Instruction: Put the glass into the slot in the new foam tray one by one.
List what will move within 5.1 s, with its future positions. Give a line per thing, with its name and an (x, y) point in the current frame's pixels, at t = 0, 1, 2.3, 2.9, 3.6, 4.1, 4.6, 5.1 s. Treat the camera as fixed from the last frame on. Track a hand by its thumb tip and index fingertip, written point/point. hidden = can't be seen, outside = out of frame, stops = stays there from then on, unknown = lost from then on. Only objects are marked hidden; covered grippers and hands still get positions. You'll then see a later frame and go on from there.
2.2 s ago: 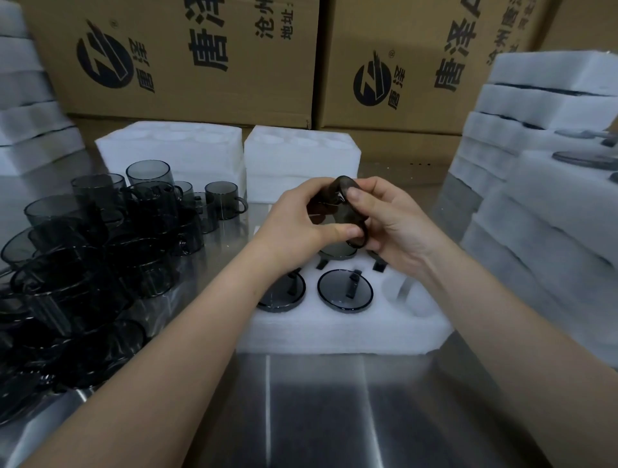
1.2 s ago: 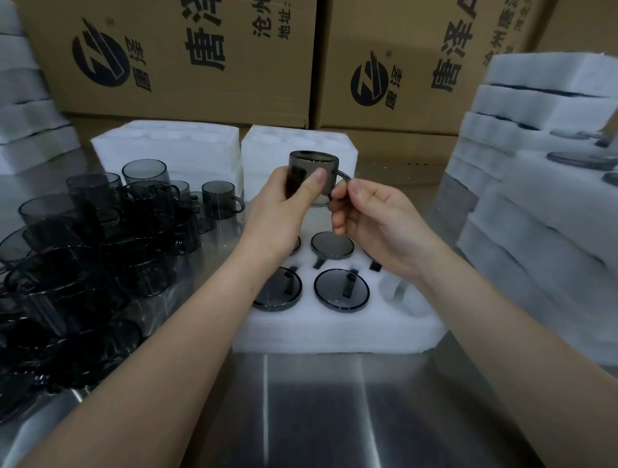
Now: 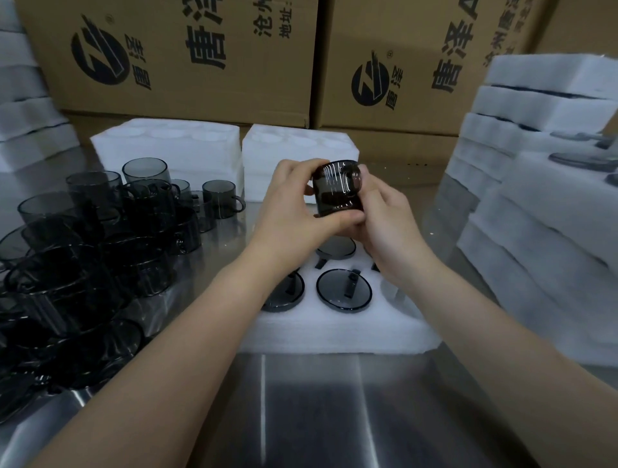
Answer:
smoked glass mug: (338, 187) (344, 190) (363, 223) (330, 194) (321, 186) (334, 193) (408, 273) (411, 289)
left hand: (360, 210)/(336, 166) (355, 224)/(342, 170) (364, 245)/(374, 167) (330, 175)/(329, 162) (281, 156)/(324, 177) (309, 159)/(330, 179) (321, 226)/(312, 230) (318, 225)/(312, 226)
right hand: (357, 168)/(329, 175) (370, 168)/(339, 184) (355, 189)/(345, 179) (354, 175)/(323, 180) (339, 201)/(334, 184) (326, 196)/(330, 177) (422, 284)/(387, 242) (401, 304)/(366, 256)

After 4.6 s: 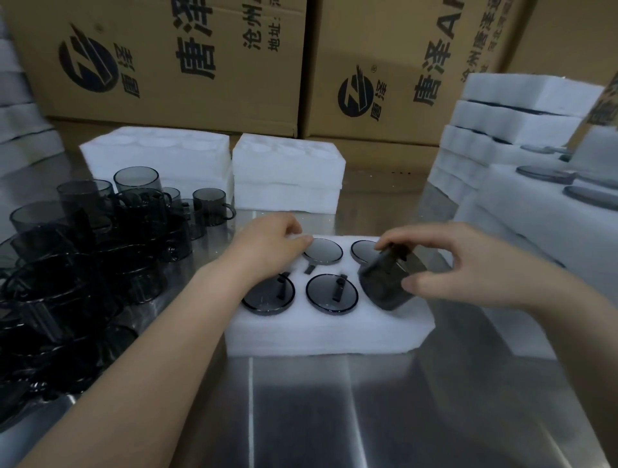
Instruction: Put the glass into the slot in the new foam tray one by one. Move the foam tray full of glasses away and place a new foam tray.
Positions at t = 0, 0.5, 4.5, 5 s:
smoked glass mug: (391, 277) (394, 292) hidden hidden
white foam tray: (328, 307) (328, 304) (544, 148) (544, 148)
right hand: (403, 287)/(371, 248) (386, 307)/(353, 262) unknown

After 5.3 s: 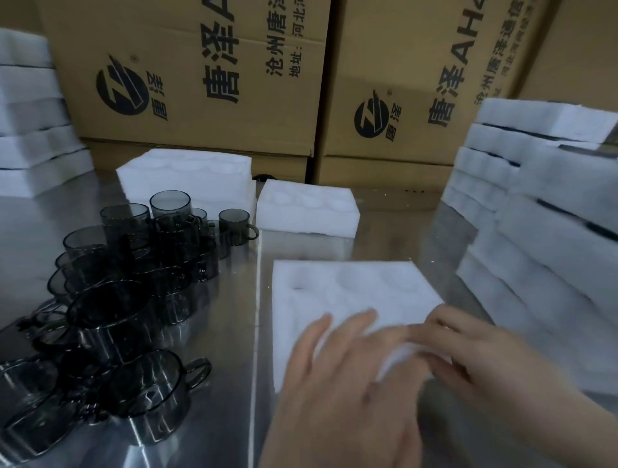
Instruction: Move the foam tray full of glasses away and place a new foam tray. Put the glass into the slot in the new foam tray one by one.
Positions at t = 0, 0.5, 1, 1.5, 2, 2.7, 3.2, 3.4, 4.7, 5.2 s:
white foam tray: hidden (366, 319) (357, 330) (370, 350) stops
smoked glass mug: (177, 237) (177, 237) (208, 219) (339, 232) (336, 246) (334, 240) (345, 256) (337, 241) (331, 237) (342, 241)

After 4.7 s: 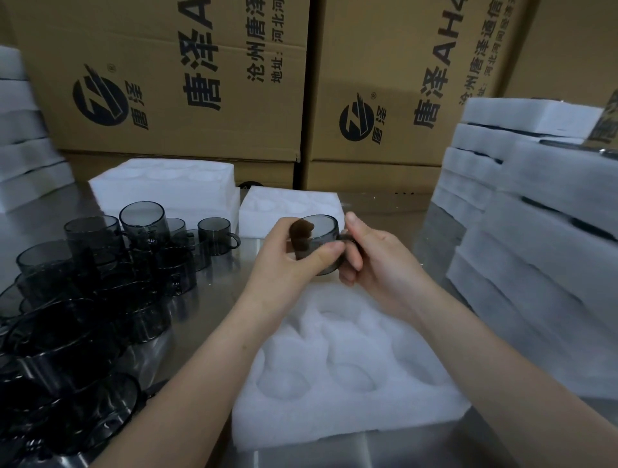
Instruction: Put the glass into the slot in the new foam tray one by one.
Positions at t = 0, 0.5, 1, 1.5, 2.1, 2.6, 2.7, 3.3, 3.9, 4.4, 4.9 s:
smoked glass mug: (316, 243) (328, 247) (337, 241) (341, 241) (350, 248) (356, 265) (354, 263) (337, 259) (329, 251) (317, 238) (305, 233)
left hand: (337, 242)/(318, 230) (325, 228)/(326, 231) (358, 261)/(356, 219) (338, 259)/(332, 203) (348, 278)/(364, 219) (356, 286)/(367, 220) (354, 283)/(366, 221) (352, 283)/(348, 223) (347, 272)/(334, 220) (324, 238)/(321, 209) (296, 206)/(320, 221)
right hand: (348, 213)/(358, 265) (339, 223)/(317, 219) (360, 210)/(328, 223) (361, 207)/(328, 226) (349, 213)/(311, 230) (345, 227)/(326, 227) (348, 220)/(327, 225) (336, 227)/(349, 242) (327, 239)/(334, 236) (339, 224)/(324, 248) (339, 228)/(327, 240)

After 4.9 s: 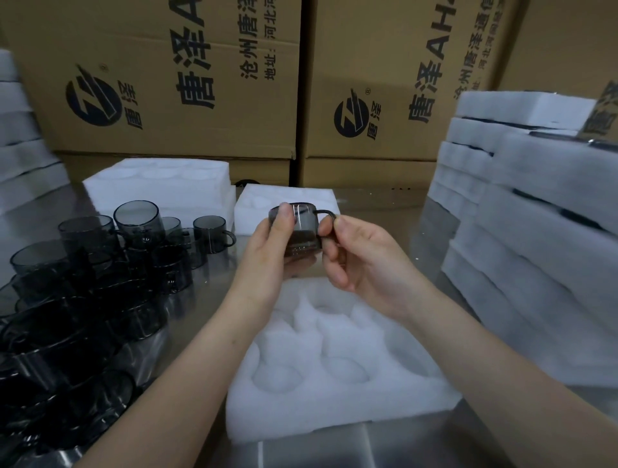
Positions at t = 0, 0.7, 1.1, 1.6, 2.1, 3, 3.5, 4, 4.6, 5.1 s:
smoked glass mug: (297, 229) (296, 238) (284, 240) (262, 269) (260, 290) (265, 300) (292, 314) stops
smoked glass mug: (139, 223) (139, 223) (139, 223) (139, 223) (139, 223) (139, 223) (129, 218) (138, 207) (329, 225) (342, 238)
left hand: (288, 202)/(313, 217) (299, 206)/(296, 237) (297, 198)/(286, 221) (296, 274)/(294, 241) (253, 284)/(282, 255) (292, 300)/(284, 273) (174, 224)/(167, 229) (174, 222)/(169, 226) (315, 239)/(328, 229) (345, 267)/(345, 206)
right hand: (331, 223)/(319, 234) (305, 233)/(311, 212) (289, 244)/(292, 202) (284, 242)/(286, 252) (271, 269)/(285, 253) (274, 306)/(287, 283) (286, 268)/(289, 269) (343, 233)/(332, 236) (344, 211)/(324, 209) (348, 205)/(340, 221)

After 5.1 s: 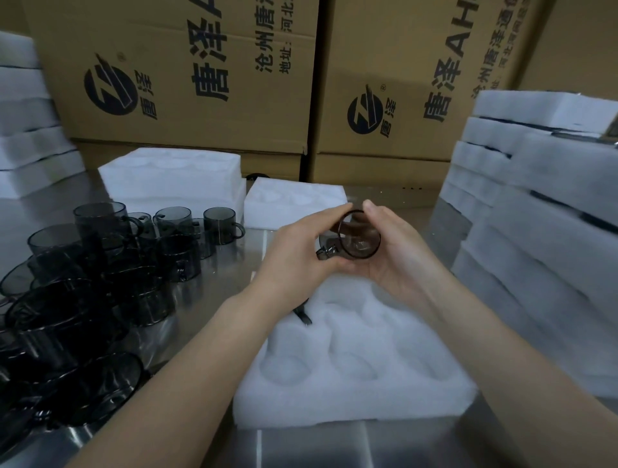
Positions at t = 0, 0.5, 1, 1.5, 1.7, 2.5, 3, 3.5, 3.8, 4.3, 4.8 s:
smoked glass mug: (352, 234) (340, 229) (351, 237) (332, 233) (331, 225) (339, 231) (347, 242) (330, 222) (324, 222) (325, 221) (334, 222)
left hand: (353, 263)/(356, 202) (344, 252)/(346, 204) (353, 263)/(356, 209) (348, 256)/(336, 205) (342, 250)/(333, 196) (343, 259)/(337, 200) (357, 269)/(355, 218) (339, 243)/(329, 184) (338, 224)/(317, 193) (330, 225)/(320, 201) (352, 239)/(332, 186)
right hand: (359, 201)/(351, 217) (325, 252)/(335, 216) (362, 210)/(352, 226) (351, 210)/(345, 199) (361, 215)/(335, 206) (360, 218)/(339, 208) (363, 206)/(359, 227) (356, 216)/(352, 239) (361, 217)/(344, 222) (356, 198)/(347, 234) (366, 197)/(365, 253)

